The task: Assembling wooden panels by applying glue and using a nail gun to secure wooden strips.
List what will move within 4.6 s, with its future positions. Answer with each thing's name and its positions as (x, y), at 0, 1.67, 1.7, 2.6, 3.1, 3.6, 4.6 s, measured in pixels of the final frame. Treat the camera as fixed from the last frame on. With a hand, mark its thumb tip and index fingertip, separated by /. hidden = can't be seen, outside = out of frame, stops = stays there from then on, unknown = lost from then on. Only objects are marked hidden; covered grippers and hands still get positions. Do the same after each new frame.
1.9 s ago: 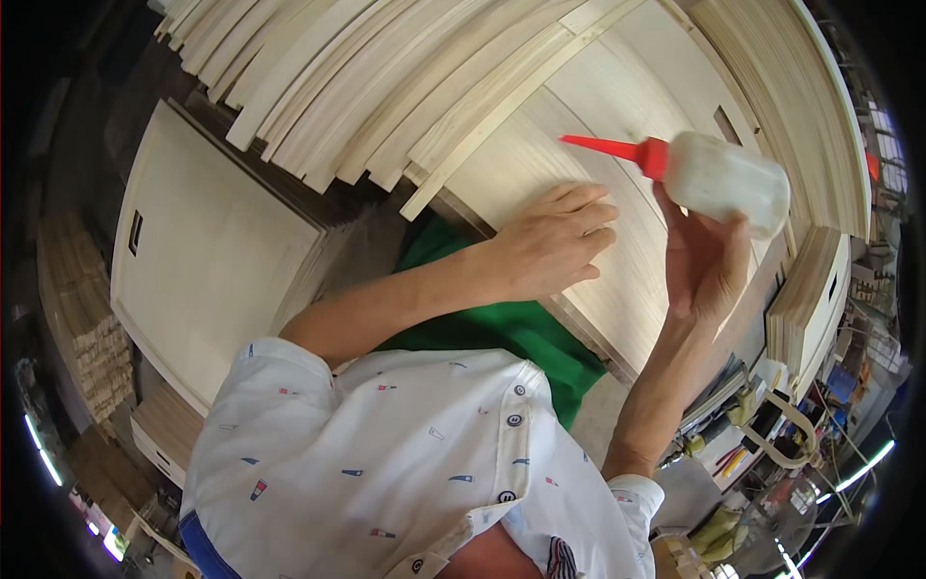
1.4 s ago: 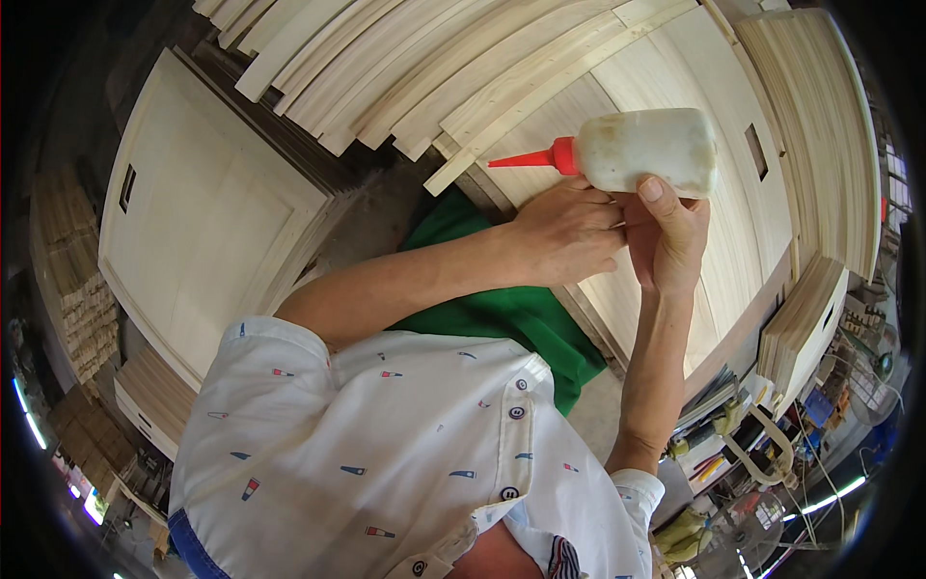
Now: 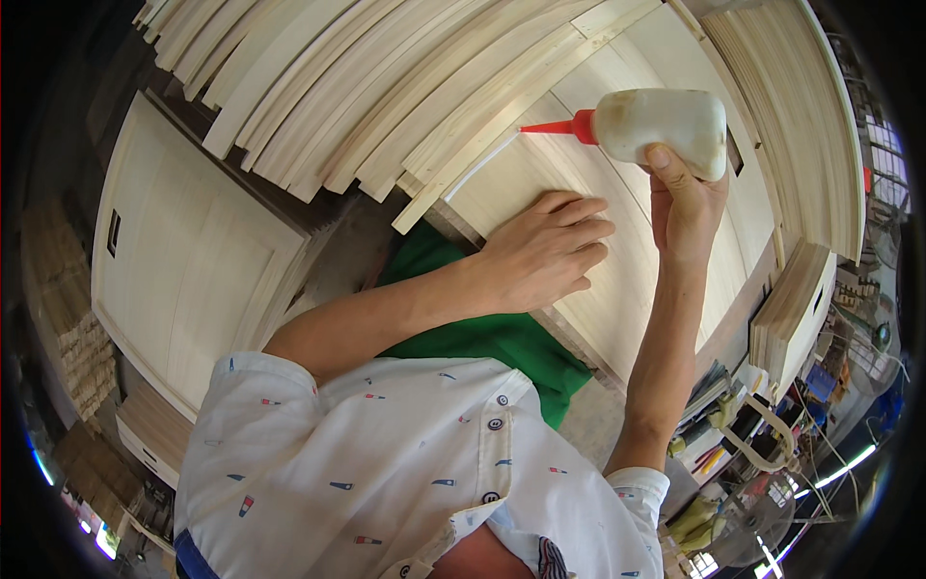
white glue bottle with red nozzle: (651, 129) (735, 45) (737, 45) (765, 79) (797, 182) (804, 252) (786, 303)
left hand: (582, 283)/(596, 253) (573, 292)/(595, 259) (572, 293)/(595, 261) (564, 293)/(586, 261) (550, 286)/(574, 254) (533, 273)/(565, 247) (539, 262)/(572, 236)
right hand: (651, 147)/(677, 108) (739, 45)/(741, 36) (740, 44)/(743, 35) (767, 76)/(782, 72) (798, 175)/(805, 174) (806, 248)/(812, 248) (791, 304)/(794, 302)

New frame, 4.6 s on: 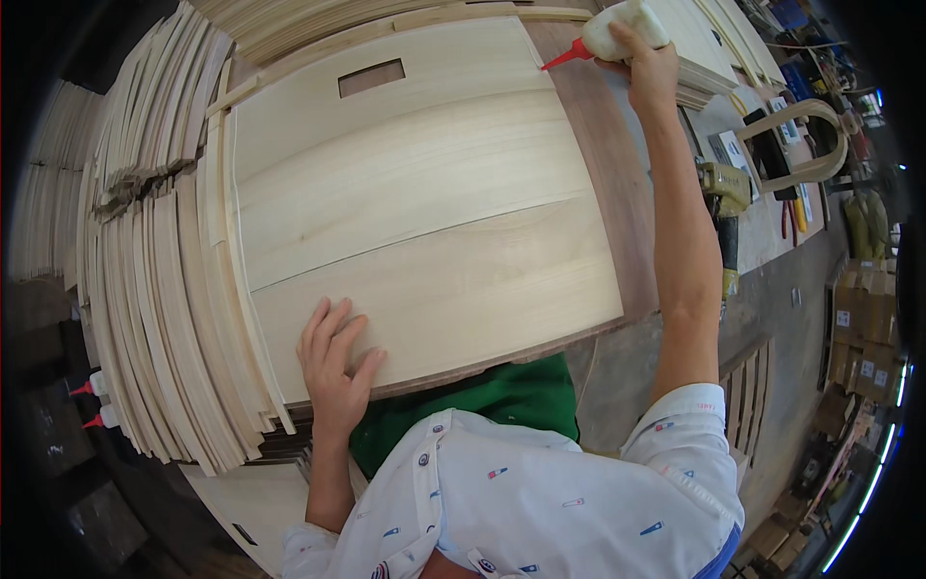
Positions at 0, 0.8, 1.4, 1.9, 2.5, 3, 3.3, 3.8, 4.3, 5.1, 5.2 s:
white glue bottle with red nozzle: (619, 32) (672, 143) (702, 256) (711, 308) (275, 441) (326, 428) (483, 382) (685, 323) (714, 124) (654, 133) (645, 135)
left hand: (374, 356)/(362, 323) (374, 346)/(358, 314) (370, 341)/(358, 310) (338, 341)/(334, 308) (281, 308)/(268, 249) (279, 304)/(268, 249) (275, 310)/(264, 254) (263, 317)/(255, 259) (234, 343)/(217, 316) (164, 278)/(151, 263) (159, 222)/(148, 210)
right hand: (620, 25)/(624, 18) (667, 122)/(668, 109) (706, 235)/(708, 211) (732, 300)/(725, 263) (310, 376)/(318, 308) (376, 360)/(390, 292) (521, 343)/(549, 283) (697, 320)/(715, 283) (704, 115)/(721, 80) (622, 97)/(620, 78) (606, 126)/(601, 101)

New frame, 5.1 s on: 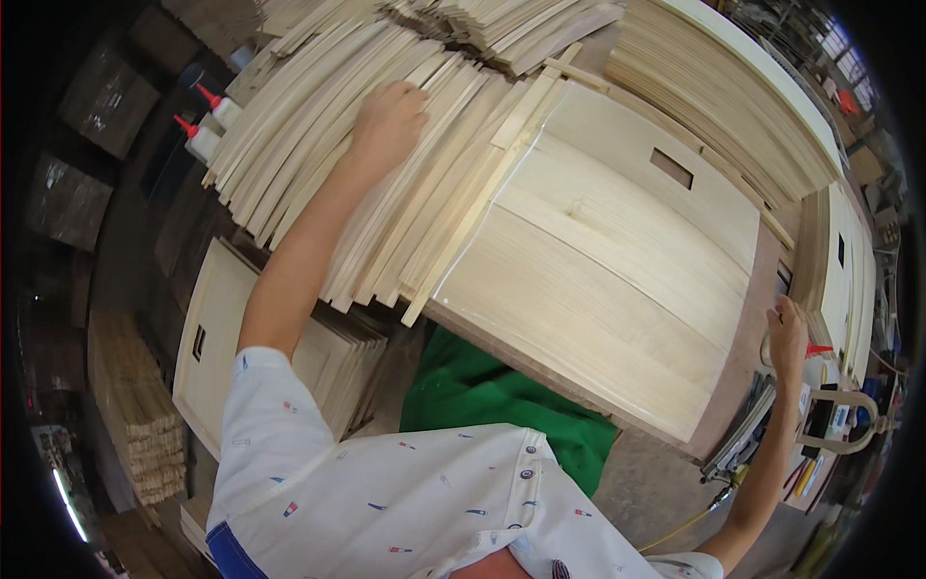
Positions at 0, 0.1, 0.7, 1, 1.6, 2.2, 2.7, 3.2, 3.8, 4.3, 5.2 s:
olive pneumatic nail gun: (758, 431) (758, 431) (758, 431) (758, 431) (758, 431) (758, 431) (758, 431) (758, 431) (778, 434) (759, 431) (547, 77)
pale flat wooden strip: hidden hidden outside (404, 17) (515, 193) (505, 181) (500, 185) (492, 192) (467, 214) stops
left hand: (423, 115)/(425, 95) (459, 81)/(458, 63) (455, 10)/(436, 6) (348, 71)/(364, 78) (422, 309)/(424, 276) (444, 293)/(446, 257) (444, 286)/(444, 257) (531, 175)/(527, 146) (550, 129)/(541, 121) (520, 130)/(516, 111) (515, 133)/(513, 110)
right hand: (775, 315)/(781, 303) (759, 324)/(766, 307) (734, 410)/(742, 396) (673, 281)/(674, 265) (518, 181)/(541, 165) (508, 172)/(533, 157) (587, 240)/(589, 221) (781, 409)/(788, 400) (776, 439)/(777, 436) (746, 454)/(750, 448) (564, 78)/(568, 80)

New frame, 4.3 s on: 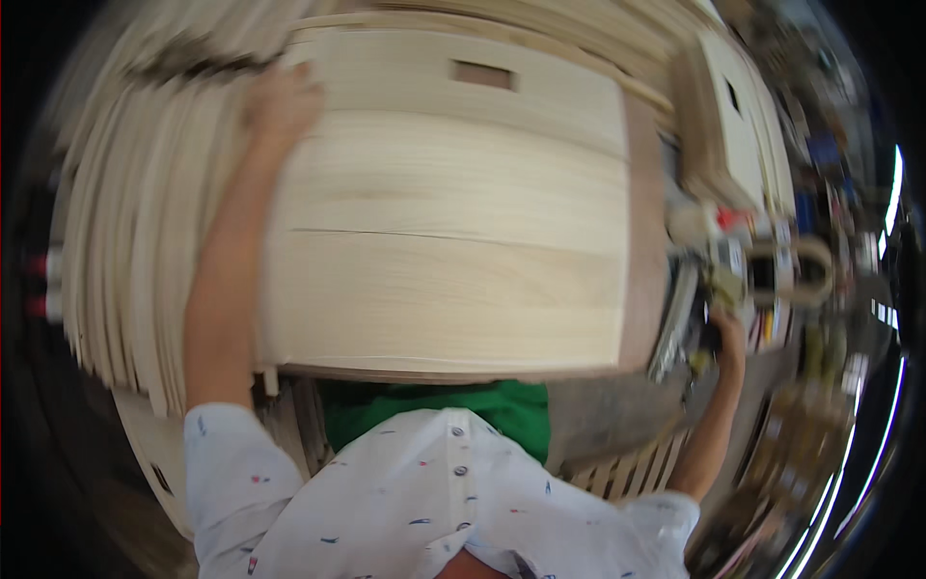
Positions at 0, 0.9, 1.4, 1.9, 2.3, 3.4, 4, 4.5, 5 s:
olive pneumatic nail gun: (719, 294) (312, 13) (315, 22) (318, 57) (396, 292) (314, 421) (317, 395) (510, 307) (539, 261)
left hand: (313, 88)/(301, 69) (304, 98)/(292, 73) (301, 97)/(291, 74) (305, 89)/(287, 64) (282, 228)/(281, 183) (324, 254)/(286, 179) (314, 261)/(286, 187) (304, 201)/(294, 160) (342, 91)/(341, 86)
right hand: (712, 313)/(711, 303) (331, 5)/(339, 5) (323, 1)/(330, 2) (362, 19)/(390, 25) (500, 260)/(519, 238) (382, 391)/(402, 347) (379, 426)/(376, 381) (526, 348)/(522, 317) (552, 316)/(557, 275)

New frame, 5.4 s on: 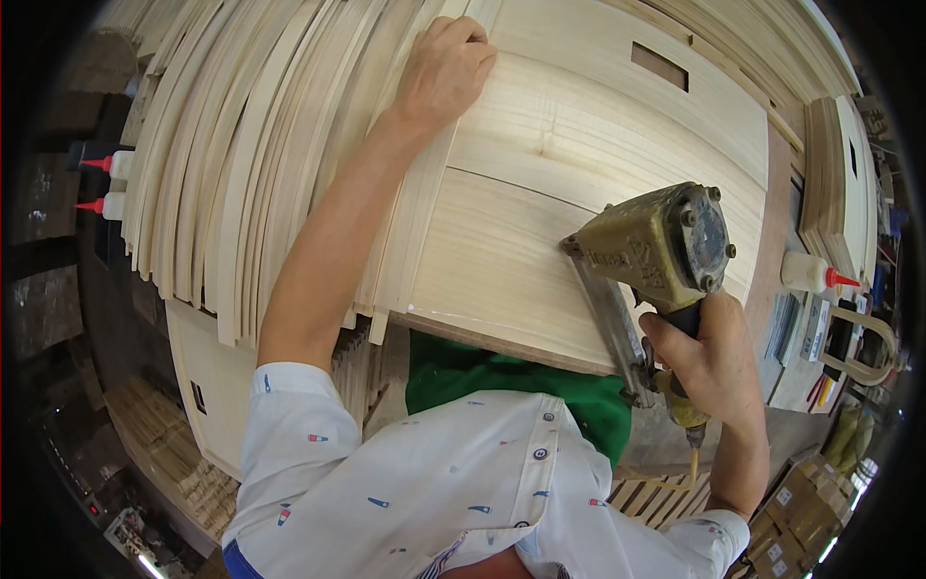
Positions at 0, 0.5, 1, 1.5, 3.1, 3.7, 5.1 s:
olive pneumatic nail gun: (658, 275) (656, 273) (658, 272) (659, 273) (658, 272) (659, 270) (672, 49)
left hand: (490, 58)/(488, 54) (496, 56)/(490, 51) (494, 48)/(485, 56) (494, 50)/(487, 54) (487, 57)/(489, 54) (489, 57)/(489, 54) (453, 70)/(438, 32)
right hand: (651, 328)/(664, 299) (652, 324)/(669, 299) (652, 322)/(669, 298) (653, 321)/(666, 293) (651, 318)/(669, 297) (653, 315)/(671, 296) (671, 54)/(676, 68)

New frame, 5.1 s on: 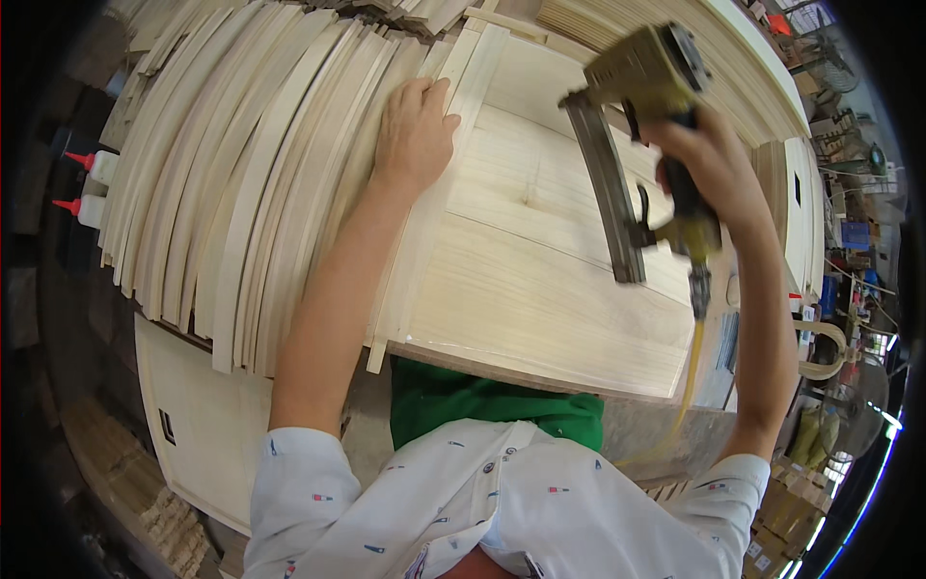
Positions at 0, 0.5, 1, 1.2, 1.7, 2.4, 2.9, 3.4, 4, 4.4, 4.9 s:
olive pneumatic nail gun: (651, 123) (566, 37) (556, 66) (557, 84) (535, 141) (510, 229) (512, 291) (750, 365) (740, 365) stops
long pale wooden strip: (258, 174) (258, 174) (258, 174) (258, 174) (258, 174) (258, 174) (258, 174) (258, 174) (244, 183) (258, 145) (582, 143)
left hand: (451, 117)/(442, 80) (457, 119)/(451, 79) (462, 115)/(453, 75) (458, 113)/(452, 73) (440, 104)/(446, 71) (481, 120)/(451, 77) (486, 116)/(457, 73) (414, 105)/(406, 76) (286, 168)/(269, 147) (255, 150)/(250, 141) (572, 147)/(566, 135)
right hand: (651, 129)/(651, 137) (556, 23)/(555, 25) (549, 57)/(560, 64) (547, 86)/(561, 92) (534, 162)/(551, 162) (511, 278)/(527, 256) (527, 346)/(531, 299) (747, 376)/(749, 375) (736, 371)/(734, 377) (734, 369)/(733, 370) (733, 379)/(731, 379)

